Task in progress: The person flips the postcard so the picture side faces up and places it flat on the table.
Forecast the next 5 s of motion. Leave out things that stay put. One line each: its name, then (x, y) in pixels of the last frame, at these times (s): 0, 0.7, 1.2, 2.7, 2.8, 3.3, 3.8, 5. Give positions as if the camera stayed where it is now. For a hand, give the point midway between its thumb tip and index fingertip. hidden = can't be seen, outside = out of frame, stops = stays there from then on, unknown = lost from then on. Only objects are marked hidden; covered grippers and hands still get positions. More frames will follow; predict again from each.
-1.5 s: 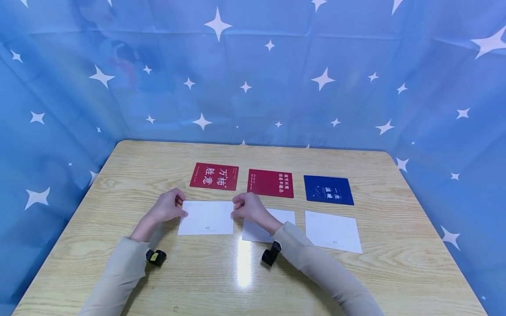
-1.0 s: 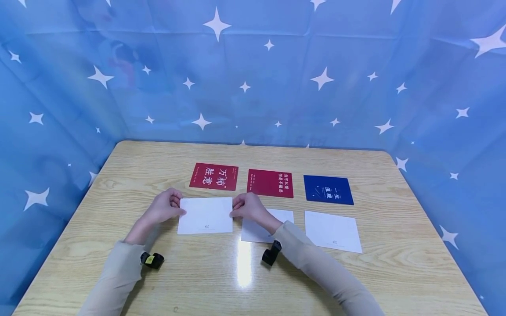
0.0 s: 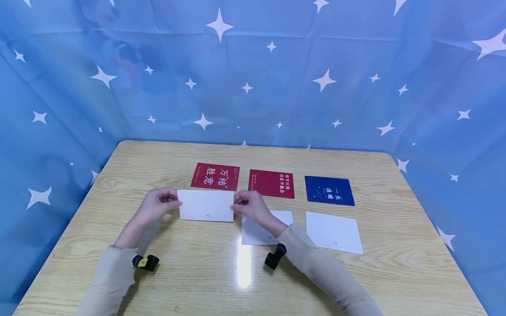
left hand: (185, 201) (183, 202) (184, 207) (187, 210) (187, 209) (196, 200) (228, 202) (253, 214)
right hand: (237, 206) (236, 208) (235, 211) (233, 215) (233, 215) (248, 207) (271, 204) (293, 217)

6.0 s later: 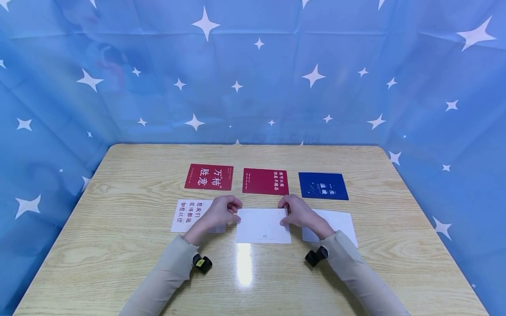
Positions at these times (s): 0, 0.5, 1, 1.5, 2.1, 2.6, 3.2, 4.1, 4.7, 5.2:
white postcard with four lines of thin text: (263, 226) (264, 225) (264, 223) (263, 214) (263, 210) (262, 208) (262, 208) (261, 210) (264, 210) (264, 213)
right hand: (286, 217) (288, 217) (292, 216) (294, 211) (295, 209) (295, 209) (295, 209) (295, 209) (298, 214) (295, 217)

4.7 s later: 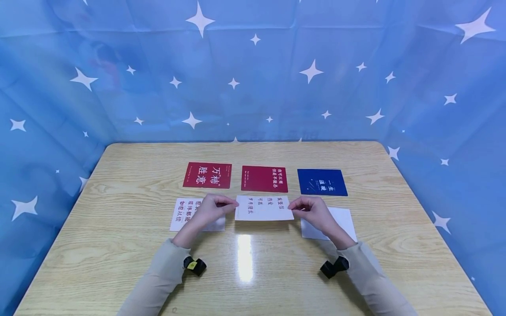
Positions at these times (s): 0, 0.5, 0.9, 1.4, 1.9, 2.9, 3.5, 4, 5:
left hand: (243, 207) (245, 211) (245, 212) (247, 214) (248, 215) (293, 211) (315, 208) stops
right hand: (297, 211) (294, 215) (293, 215) (293, 214) (293, 215) (335, 209) (358, 218) (357, 218) (364, 217)

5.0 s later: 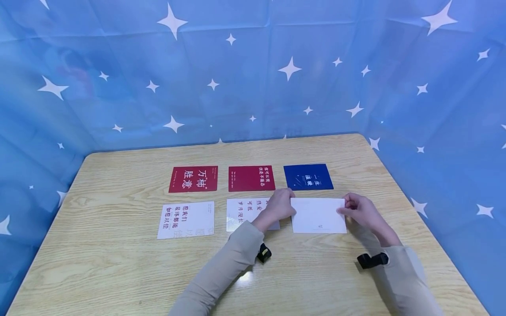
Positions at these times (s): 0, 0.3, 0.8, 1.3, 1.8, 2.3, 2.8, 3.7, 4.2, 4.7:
white postcard with four lines of bold and faint text: (319, 215) (320, 213) (321, 205) (322, 202) (322, 200) (322, 203) (322, 209) (321, 212) stops
left hand: (300, 205) (303, 204) (303, 202) (303, 200) (304, 199) (304, 203) (306, 212) (305, 213) (288, 205) (255, 193)
right hand: (348, 208) (351, 207) (352, 201) (355, 203) (355, 202) (353, 207) (351, 213) (350, 215) (343, 208) (315, 193)

